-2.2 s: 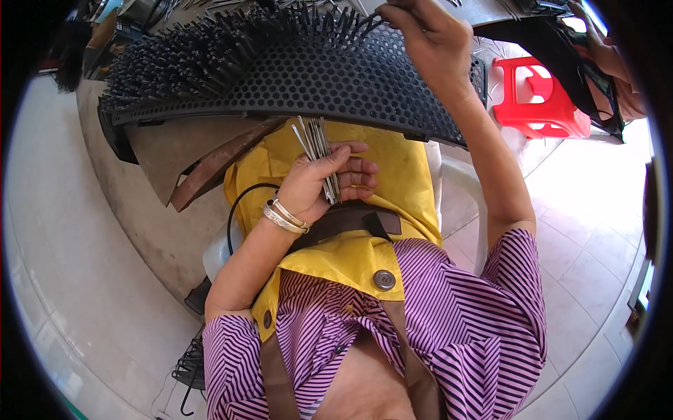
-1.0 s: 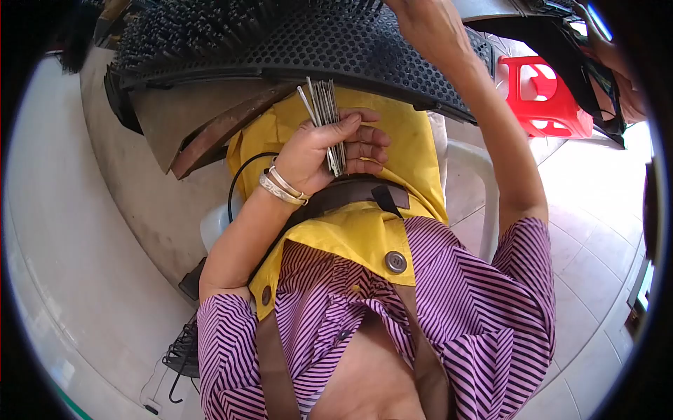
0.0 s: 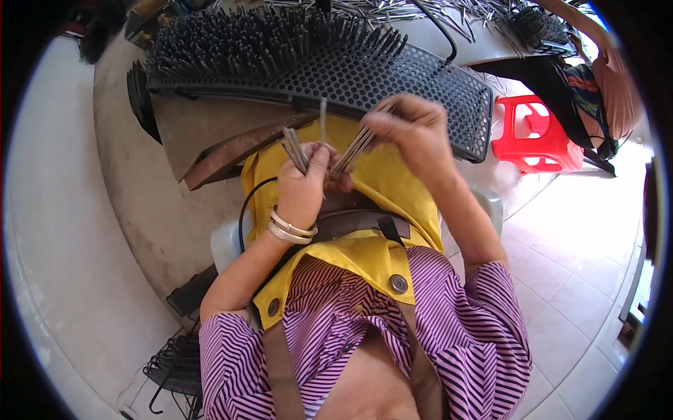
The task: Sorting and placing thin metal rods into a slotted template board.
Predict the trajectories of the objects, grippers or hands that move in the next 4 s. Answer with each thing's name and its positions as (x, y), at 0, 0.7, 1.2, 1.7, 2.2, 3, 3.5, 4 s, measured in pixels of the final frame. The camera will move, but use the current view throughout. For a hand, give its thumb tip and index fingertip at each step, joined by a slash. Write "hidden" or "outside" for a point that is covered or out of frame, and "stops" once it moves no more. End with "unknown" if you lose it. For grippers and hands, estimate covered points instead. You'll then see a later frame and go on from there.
small bunch of metal rods: (357, 145) (420, 40) (404, 39) (393, 36) hidden hidden hidden hidden
right hand: (374, 111)/(375, 112) (428, 34)/(430, 28) (413, 38)/(413, 30) (399, 29)/(400, 29) (386, 22)/(396, 23) (383, 32)/(386, 30) (401, 26)/(402, 26) (355, 98)/(355, 87)

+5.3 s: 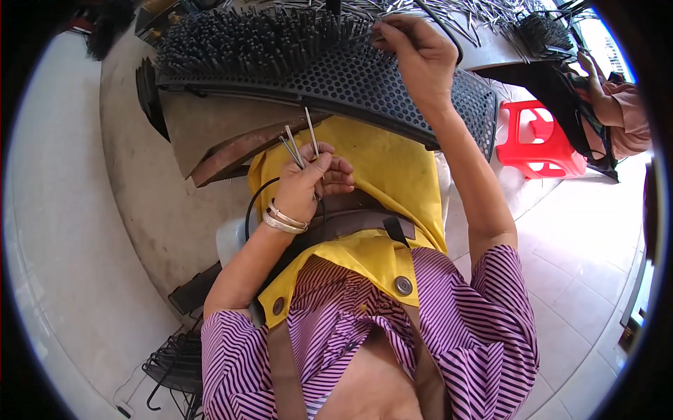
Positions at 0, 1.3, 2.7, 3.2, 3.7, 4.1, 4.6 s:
bundle of thin metal rods: (301, 160) (303, 161) (312, 163) (315, 154) (323, 157) (307, 152) (307, 152)
small bunch of metal rods: hidden hidden hidden hidden (342, 165) (386, 46) (365, 35)
left hand: (324, 153)/(331, 152) (329, 157)/(336, 157) (302, 135)/(332, 137) (313, 143)/(331, 149) (324, 151)/(345, 158) (306, 144)/(323, 146) unknown
right hand: (388, 30)/(380, 22) (339, 20)/(342, 17) (333, 170)/(319, 151) (345, 138)/(344, 125) (347, 141)/(347, 145) (404, 37)/(400, 34) (366, 28)/(370, 25)

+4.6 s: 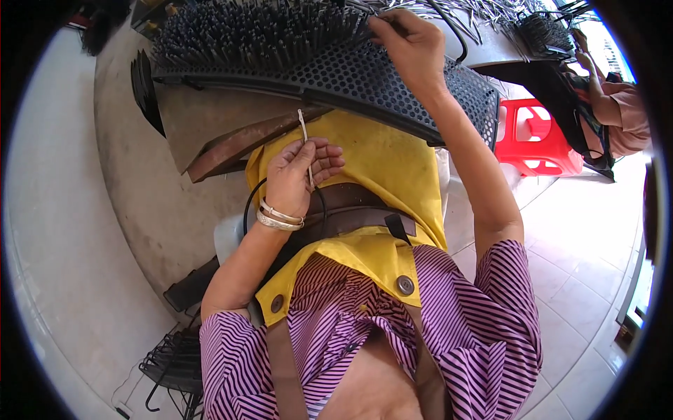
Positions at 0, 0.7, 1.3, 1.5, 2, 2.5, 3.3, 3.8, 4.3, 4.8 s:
bundle of thin metal rods: (307, 148) (308, 148) (340, 165) (360, 127) hidden hidden hidden hidden hidden hidden
right hand: (371, 22)/(375, 18) (349, 19)/(359, 19) (342, 124)/(340, 123) (376, 91)/(371, 91) (396, 10)/(394, 5) (374, 20)/(374, 18) (483, 67)/(483, 67) (473, 40)/(474, 41) (478, 44)/(482, 41) (479, 43)/(483, 41)

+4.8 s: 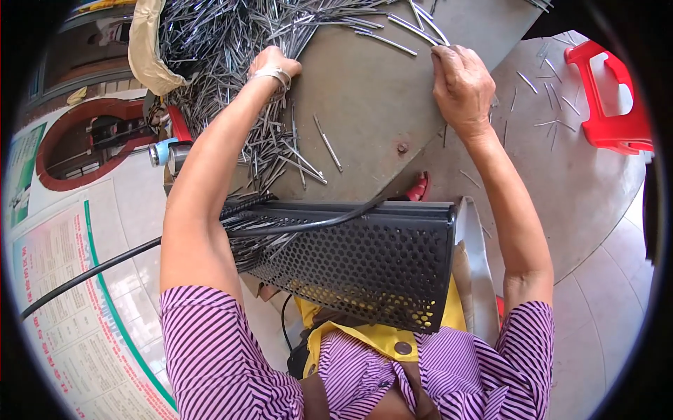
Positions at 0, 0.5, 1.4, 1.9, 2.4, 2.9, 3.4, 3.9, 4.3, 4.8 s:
large bundle of thin metal rods: (289, 50) (236, 52) (188, 98) (245, 285) (310, 305) (310, 302) (304, 292) (303, 293) (307, 287) (315, 284)
small bunch of metal rods: hidden hidden hidden hidden hidden (338, 305) (363, 281) (325, 291) (317, 271) (259, 219)
left hand: (292, 69)/(278, 66) (220, 70)/(217, 62) (184, 54)/(185, 64) (259, 288)/(260, 281) (326, 311)/(325, 309) (319, 306)/(321, 302) (317, 294)/(315, 290) (316, 296)/(315, 294) (320, 290)/(319, 289) (329, 292)/(328, 289)
right hand: (438, 56)/(438, 50) (439, 58)/(439, 52) (404, 95)/(409, 81) (335, 329)/(333, 324) (333, 315)/(327, 311) (346, 312)/(349, 308) (347, 282)/(354, 267) (321, 290)/(322, 282) (310, 271)/(314, 264) (254, 217)/(255, 212)

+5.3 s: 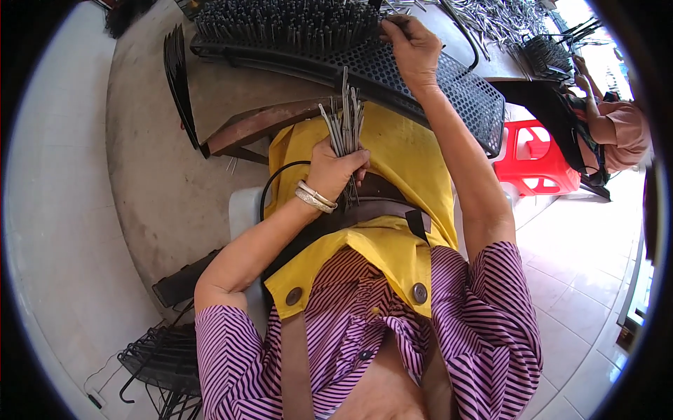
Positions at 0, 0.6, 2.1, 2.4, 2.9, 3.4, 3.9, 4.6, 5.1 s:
large bundle of thin metal rods: (346, 142) (348, 144) (360, 164) (358, 161) (337, 143) (342, 147) (353, 155) (352, 163) (354, 162)
right hand: (386, 25)/(385, 22) (375, 23)/(377, 18) (362, 106)/(349, 99) (372, 106)/(365, 96) (427, 28)/(426, 22) (385, 9)/(387, 10) (374, 42)/(380, 34) (423, 120)/(425, 118) (397, 142)/(399, 137)

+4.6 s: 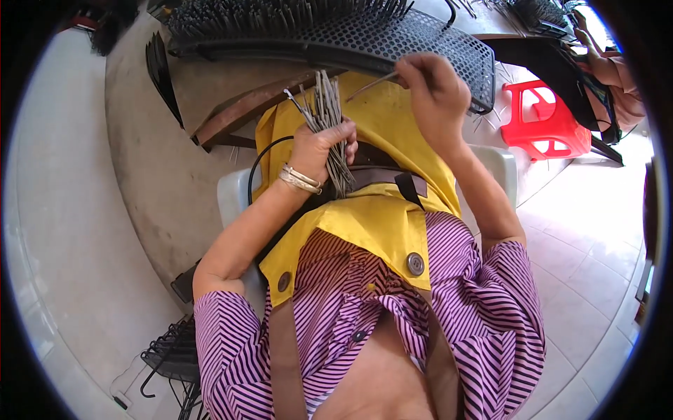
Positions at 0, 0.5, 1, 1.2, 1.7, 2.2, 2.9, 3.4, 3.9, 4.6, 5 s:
large bundle of thin metal rods: (330, 132) (330, 130) (331, 142) (333, 150) (328, 143) (330, 135) (321, 137) (321, 136) (321, 136) (321, 138) (334, 148)
left hand: (352, 125)/(351, 124) (350, 129)/(349, 117) (349, 142)/(351, 135) (357, 153)/(358, 150) (349, 144)/(350, 147) (353, 136)/(353, 139) (341, 130)/(340, 135) (340, 132)/(340, 131) (341, 131)/(340, 133) (342, 134)/(342, 137) (357, 153)/(360, 145)
right hand: (395, 75)/(397, 73) (372, 103)/(374, 98) outside outside (350, 6)/(356, 6) (352, 70)/(349, 71) outside outside outside (368, 11)/(372, 6) (346, 120)/(344, 117)

